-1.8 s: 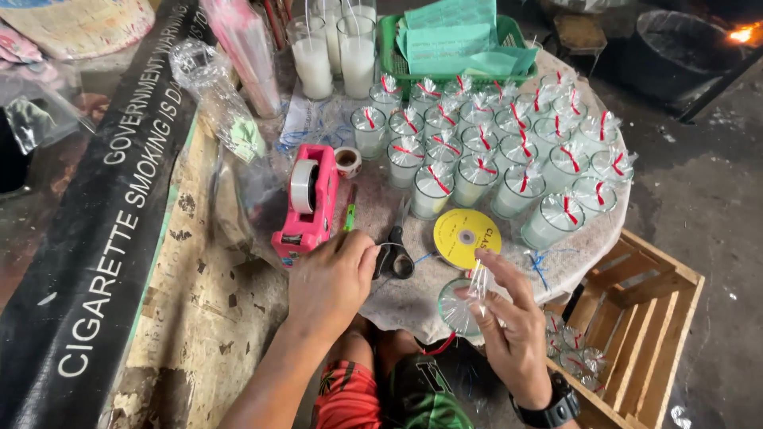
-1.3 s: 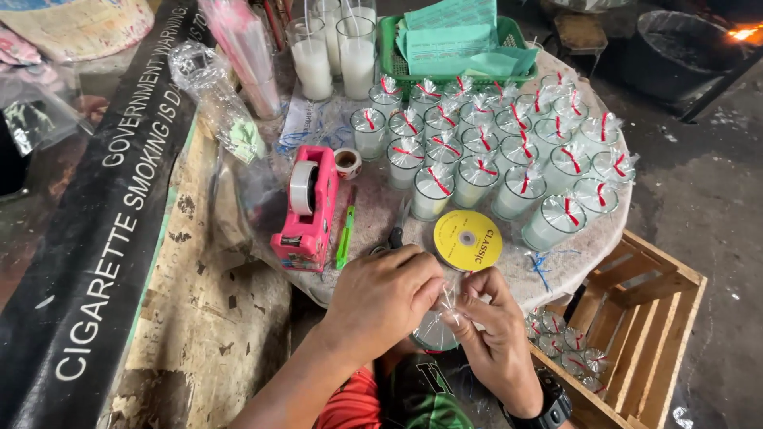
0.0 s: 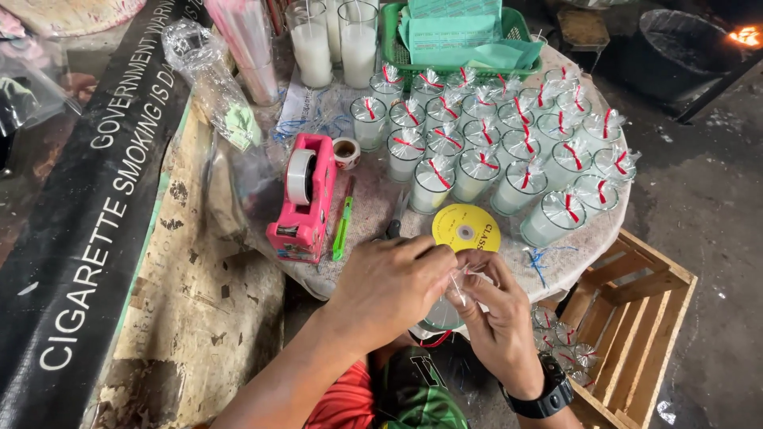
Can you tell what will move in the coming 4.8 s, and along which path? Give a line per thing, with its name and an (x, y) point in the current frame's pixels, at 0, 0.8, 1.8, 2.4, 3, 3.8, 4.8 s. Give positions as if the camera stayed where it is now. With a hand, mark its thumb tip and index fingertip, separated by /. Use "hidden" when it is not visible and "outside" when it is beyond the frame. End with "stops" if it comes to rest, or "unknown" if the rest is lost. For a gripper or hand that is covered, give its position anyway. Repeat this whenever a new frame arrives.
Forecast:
cellophane-wrapped glass candle: (442, 312) (461, 296) (473, 257) (467, 260) (452, 282) (457, 239) (461, 253)
left hand: (453, 271)/(439, 272) (442, 265)/(434, 271) (474, 276)/(463, 279) (492, 305)/(492, 287) (419, 266)/(421, 285) (444, 278)/(431, 301) (452, 257)/(456, 275)
right hand: (452, 292)/(446, 283) (509, 273)/(487, 262) (504, 238)/(482, 246) (532, 252)/(510, 257) (473, 267)/(468, 264) (470, 241)/(450, 238) (453, 255)/(454, 253)

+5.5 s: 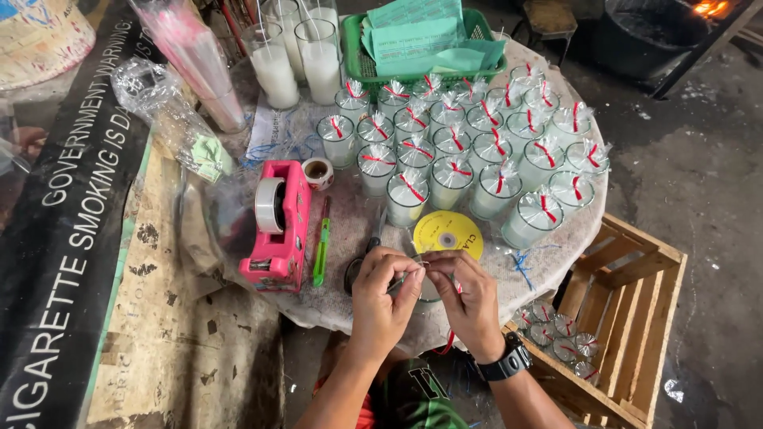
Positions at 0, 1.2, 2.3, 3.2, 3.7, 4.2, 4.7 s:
left hand: (419, 271)/(416, 271) (423, 259)/(423, 257) (408, 270)/(387, 272) (408, 258)/(393, 276) (413, 257)/(408, 262) (429, 271)/(415, 271) (424, 262)/(418, 265)
right hand: (432, 270)/(425, 269) (440, 263)/(434, 264) (474, 318)/(463, 329) (461, 314)/(461, 294) (429, 298)/(425, 299) (427, 274)/(424, 274) (436, 278)/(432, 277)

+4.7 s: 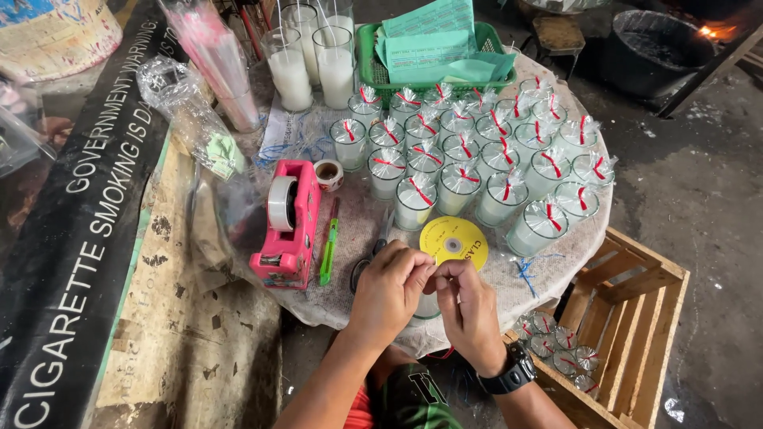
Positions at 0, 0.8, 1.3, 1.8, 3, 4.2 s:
black-handled scissors: (378, 245) (378, 245) (378, 245) (385, 252) (366, 315) (389, 272)
thin blue string: hidden hidden (408, 269) hidden (389, 282) hidden
left hand: (431, 264)/(425, 266) (427, 278)/(413, 286) (397, 260)/(382, 266) (393, 280)/(377, 252) (385, 348)/(361, 308) (368, 295)/(374, 270)
right hand: (442, 280)/(438, 278) (442, 297)/(440, 292) (478, 332)/(478, 336) (456, 306)/(446, 318) (455, 285)/(444, 284) (475, 331)/(461, 326)

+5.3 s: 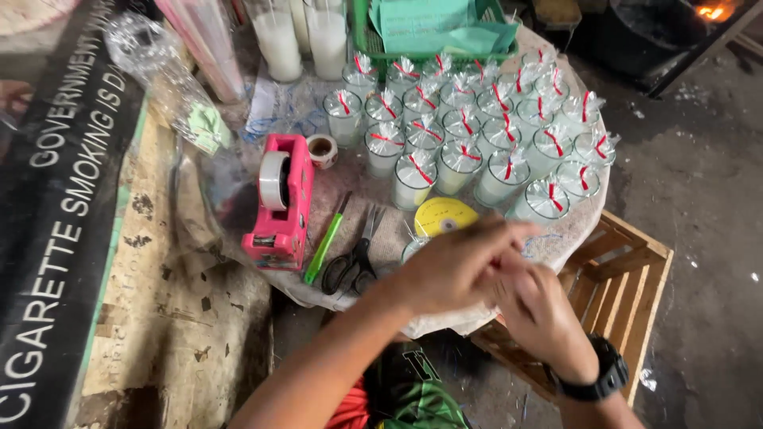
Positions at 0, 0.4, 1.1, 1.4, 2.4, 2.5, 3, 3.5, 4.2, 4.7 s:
red ribbon: (441, 232) (434, 213) (421, 193) (412, 224) hidden hidden (425, 258) (432, 258) (442, 259) (434, 267)
left hand: (508, 272)/(535, 235) (404, 213)/(394, 198) (443, 190)/(434, 188) (402, 213)/(400, 221) (437, 278)/(434, 274) (435, 276)/(438, 274) (444, 258)/(439, 263) (445, 251)/(432, 255) (436, 252)/(432, 261) (422, 266)/(410, 273)
right hand: (487, 276)/(493, 293) (478, 221)/(468, 222) (435, 186)/(431, 214) (429, 218)/(428, 222) (451, 259)/(450, 222) (443, 262)/(440, 214) (445, 259)/(446, 255) (456, 263)/(453, 259) (460, 258)/(447, 260) (454, 263)/(449, 262)

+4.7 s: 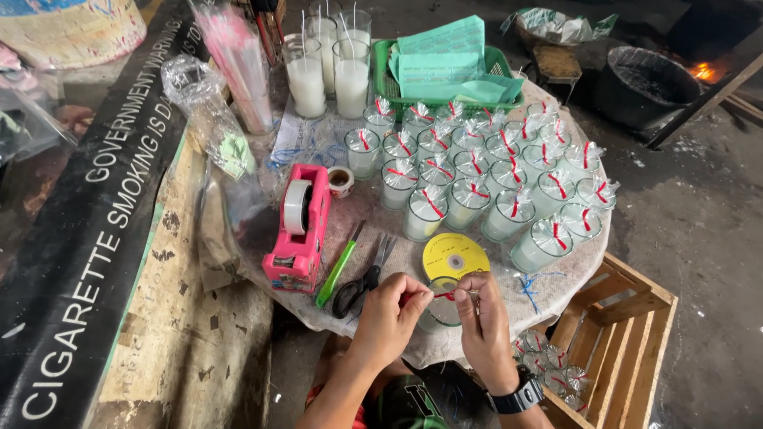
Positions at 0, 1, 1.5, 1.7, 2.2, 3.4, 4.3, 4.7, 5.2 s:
black-handled scissors: (366, 281) (366, 281) (366, 281) (366, 281) (383, 261) (447, 362) (392, 287) (395, 274) (424, 274)
red ribbon: (444, 296) (446, 297) (448, 310) (452, 317) (418, 325) (461, 333) (436, 344) stops
left hand: (432, 294)/(420, 300) (434, 313)/(418, 321) (453, 329)/(439, 341) (464, 335)/(447, 346) (389, 288)/(394, 278) (451, 406)/(434, 387) (358, 321)/(383, 259) (369, 284)/(385, 245) (399, 279)/(406, 251)
right hand: (462, 292)/(458, 291) (452, 300)/(449, 292) (443, 275)/(447, 278) (443, 277)/(446, 280) (454, 312)/(488, 258) (486, 306)/(482, 306) (477, 292)/(463, 238) (469, 278)/(468, 271) (459, 269)/(470, 270)

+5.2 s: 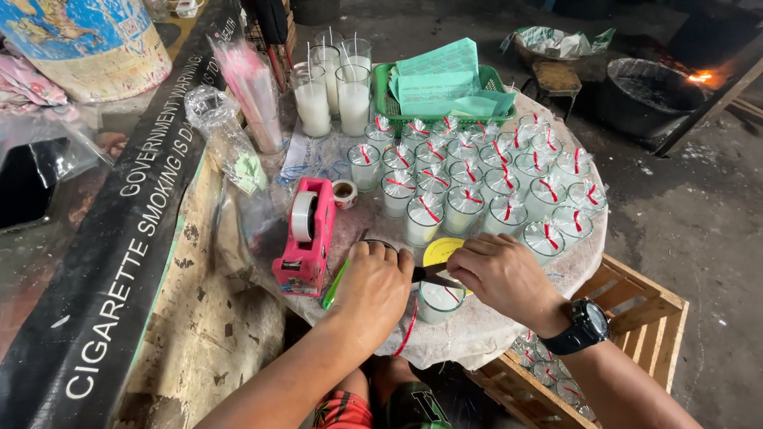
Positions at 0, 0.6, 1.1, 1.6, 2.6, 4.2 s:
cellophane-wrapped glass candle: (439, 298) (445, 294) (441, 281) (379, 221) (385, 223) (385, 223)
black-handled scissors: (416, 274) (410, 263) (385, 293) (391, 290) (363, 361) hidden
yellow ribbon spool: (448, 259) (448, 259) (448, 259) (448, 259) (456, 262) (470, 269)
left hand: (394, 280)/(400, 255) (382, 275)/(390, 254) (368, 306)/(364, 326) (383, 311)/(385, 314) (361, 373)/(350, 336) (341, 269)/(331, 253)
right hand: (449, 269)/(459, 270) (484, 269)/(464, 252) (435, 301)/(434, 244) (375, 240)/(371, 196) (435, 308)/(440, 280) (458, 312)/(462, 289)

